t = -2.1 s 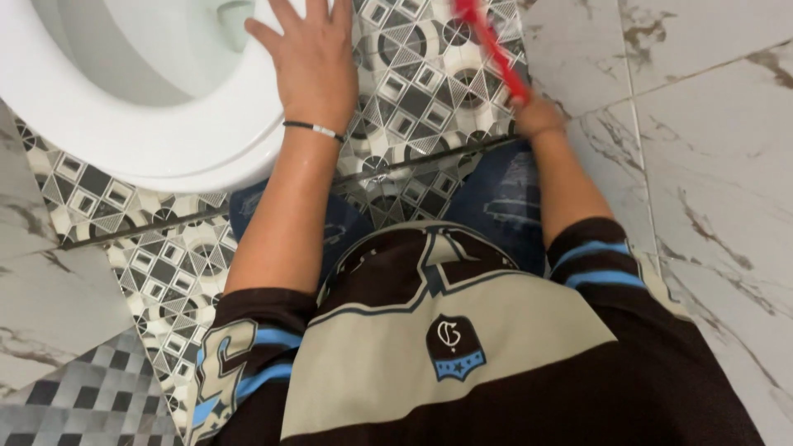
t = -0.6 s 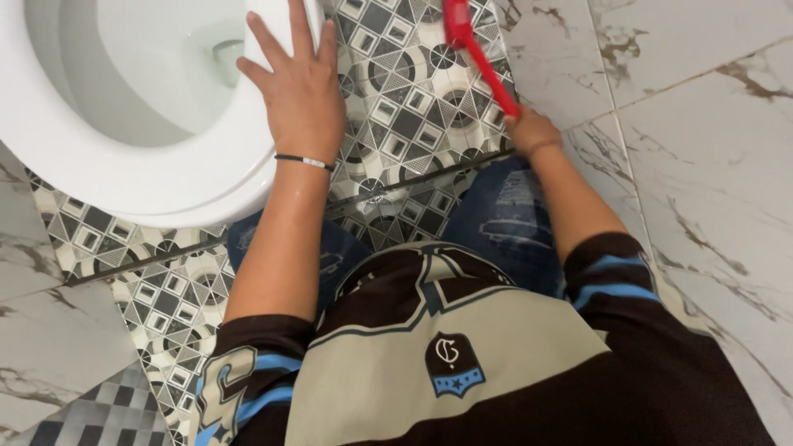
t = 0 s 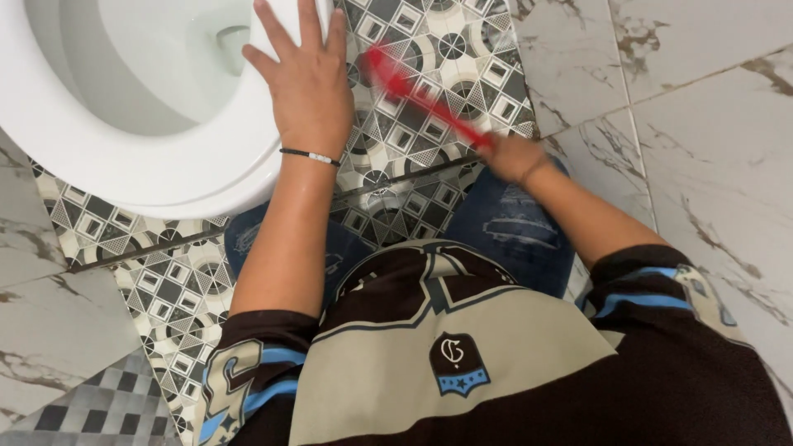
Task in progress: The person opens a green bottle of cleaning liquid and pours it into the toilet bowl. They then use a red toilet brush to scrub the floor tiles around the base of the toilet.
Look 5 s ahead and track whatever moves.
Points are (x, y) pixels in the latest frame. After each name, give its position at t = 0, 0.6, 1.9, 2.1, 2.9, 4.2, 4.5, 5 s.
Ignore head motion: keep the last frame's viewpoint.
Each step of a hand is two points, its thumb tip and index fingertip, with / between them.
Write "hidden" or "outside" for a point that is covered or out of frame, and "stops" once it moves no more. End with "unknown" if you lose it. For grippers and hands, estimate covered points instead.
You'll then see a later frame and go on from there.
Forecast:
red toilet brush: (429, 104) (413, 133) (442, 78) (433, 87) (420, 102) (502, 39) (432, 90) (435, 72)
right hand: (483, 144)/(493, 137) (482, 153)/(493, 146) (487, 123)/(501, 130) (488, 129)/(502, 133) (477, 140)/(493, 141) (514, 100)/(527, 108) (485, 131)/(501, 130) (485, 114)/(499, 118)

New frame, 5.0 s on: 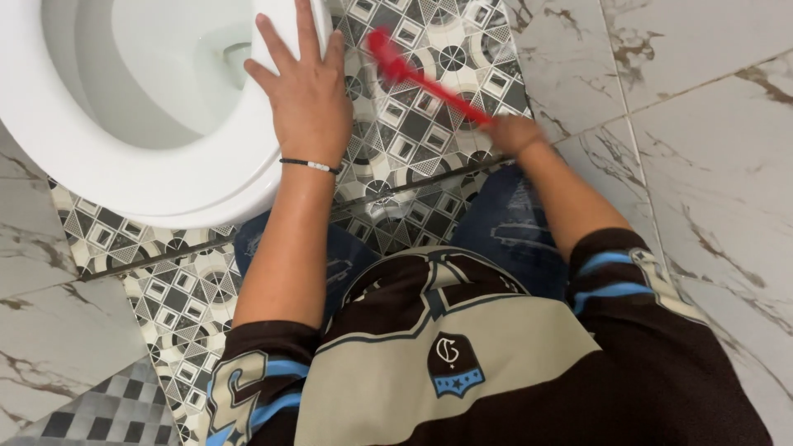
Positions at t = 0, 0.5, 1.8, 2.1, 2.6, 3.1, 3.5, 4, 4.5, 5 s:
red toilet brush: (430, 85) (430, 76) (397, 84) (479, 14) outside (483, 8) (488, 43) (512, 69) outside outside
left hand: (318, 85)/(332, 27) (319, 84)/(333, 24) (327, 77)/(335, 26) (326, 75)/(334, 24) (327, 80)/(336, 25) (330, 80)/(337, 31) (329, 83)/(337, 32) (328, 86)/(337, 35) (320, 84)/(327, 34) (329, 89)/(337, 45)
right hand: (480, 126)/(494, 129) (478, 119)/(497, 123) (453, 125)/(466, 123) (489, 72)/(502, 82) (464, 65)/(471, 70) (478, 71)/(491, 81) (507, 99)/(521, 110) (533, 133)/(537, 98) (479, 48)/(490, 20) (475, 38)/(481, 28)

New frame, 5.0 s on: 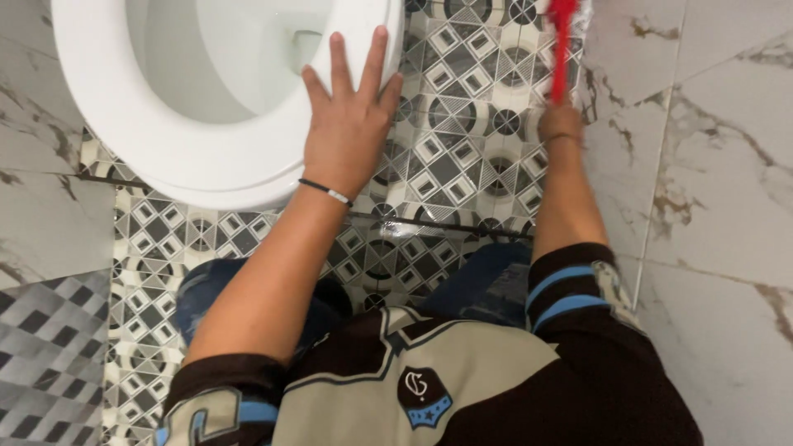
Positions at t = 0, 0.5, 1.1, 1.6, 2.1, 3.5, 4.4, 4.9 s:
red toilet brush: (561, 45) (572, 49) (433, 129) (432, 130) (476, 137) (536, 130) stops
left hand: (370, 107)/(394, 71) (390, 104)/(411, 75) (334, 260)/(361, 230) (329, 250)/(348, 215) (325, 254)/(340, 217) (325, 262)/(344, 228) (328, 261)/(348, 227) (325, 265)/(344, 232)
right hand: (538, 104)/(548, 97) (550, 97)/(558, 96) (482, 186)/(496, 166) (465, 193)/(478, 174) (495, 205)/(505, 187) (525, 174)/(540, 161) (521, 184)/(535, 175) (519, 187)/(533, 175)

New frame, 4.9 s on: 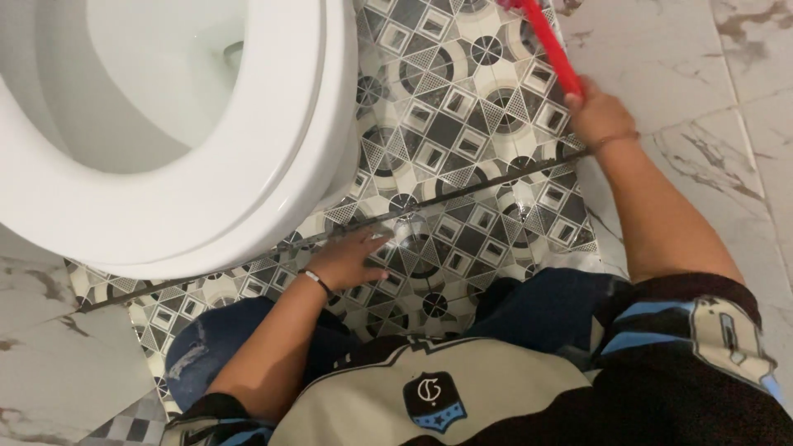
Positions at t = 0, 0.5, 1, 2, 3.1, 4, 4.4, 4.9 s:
red toilet brush: (543, 31) (517, 40) (470, 43) (412, 64) (556, 47) outside outside (536, 2)
left hand: (384, 277)/(387, 235) (382, 272)/(384, 231) (377, 272)/(377, 233) (391, 241)/(390, 195) (389, 258)/(393, 213) (377, 277)/(362, 241) (374, 274)/(366, 239) (382, 263)/(386, 221)
right hand: (554, 99)/(562, 82) (546, 106)/(553, 86) (509, 99)/(516, 82) (482, 107)/(487, 86) (608, 120)/(613, 83) outside (493, 7)/outside (550, 87)/(561, 57)

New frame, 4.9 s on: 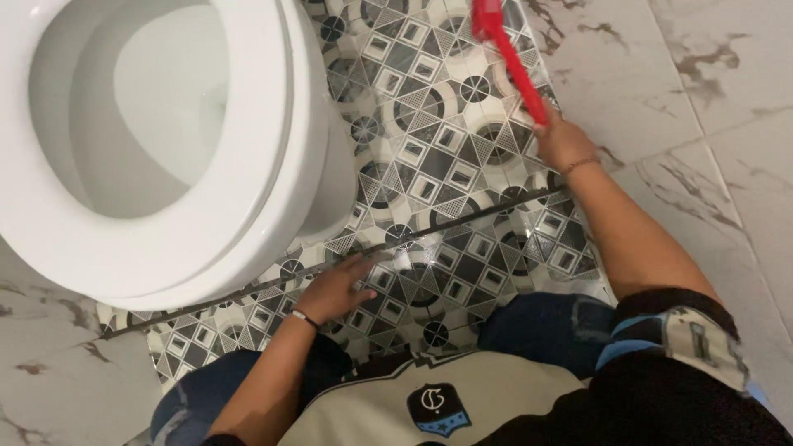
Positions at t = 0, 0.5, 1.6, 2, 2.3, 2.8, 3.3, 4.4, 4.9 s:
red toilet brush: (509, 57) (504, 93) (410, 156) (439, 141) (529, 89) (506, 91) (445, 99) outside (494, 32)
left hand: (374, 297)/(377, 257) (380, 292)/(388, 258) (381, 295)/(389, 260) (382, 295)/(384, 260) (383, 297)/(391, 262) (383, 298)/(391, 263) (375, 299)/(380, 260) (371, 323)/(361, 295) (384, 347)/(375, 317)
right hand: (528, 131)/(538, 103) (533, 164)/(539, 136) (489, 186)/(487, 161) (505, 188)/(507, 161) (549, 162)/(553, 143) (531, 168)/(535, 143) (500, 155)/(507, 129) (436, 32)/(439, 23) (504, 79)/(492, 87)

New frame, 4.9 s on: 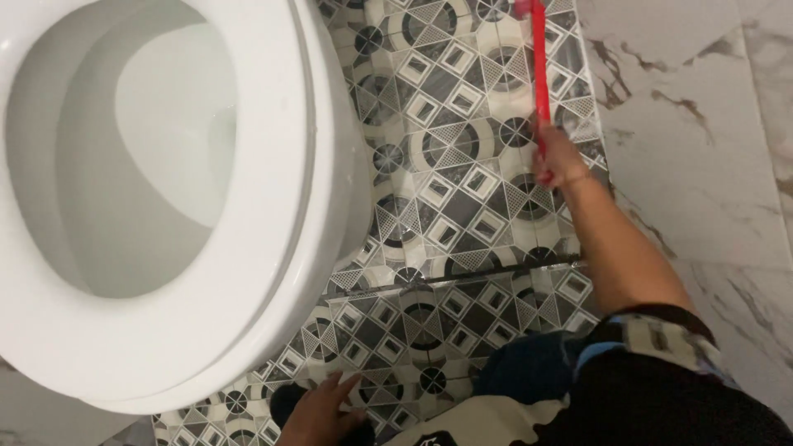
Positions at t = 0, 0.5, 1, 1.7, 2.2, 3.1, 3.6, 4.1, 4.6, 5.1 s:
red toilet brush: (540, 67) (576, 163) (537, 212) (486, 285) (524, 276) (533, 267) (572, 236) (579, 197) (521, 112) (486, 72)
left hand: (359, 418)/(356, 375) (301, 418)/(311, 366) (302, 398)/(324, 350) (313, 429)/(337, 380) (317, 418)/(337, 369) (321, 412)/(339, 364) (323, 421)/(340, 369) (318, 432)/(330, 376) outside/(303, 398) outside/(285, 406)
right hand: (542, 124)/(527, 129) (595, 252)/(608, 234) (545, 298)/(567, 290) (535, 383)/(557, 358) (554, 377)/(572, 368) (568, 363)/(590, 366) (580, 322)/(602, 330) (573, 276)/(595, 283) (530, 185)/(546, 195) (500, 140)/(513, 146)

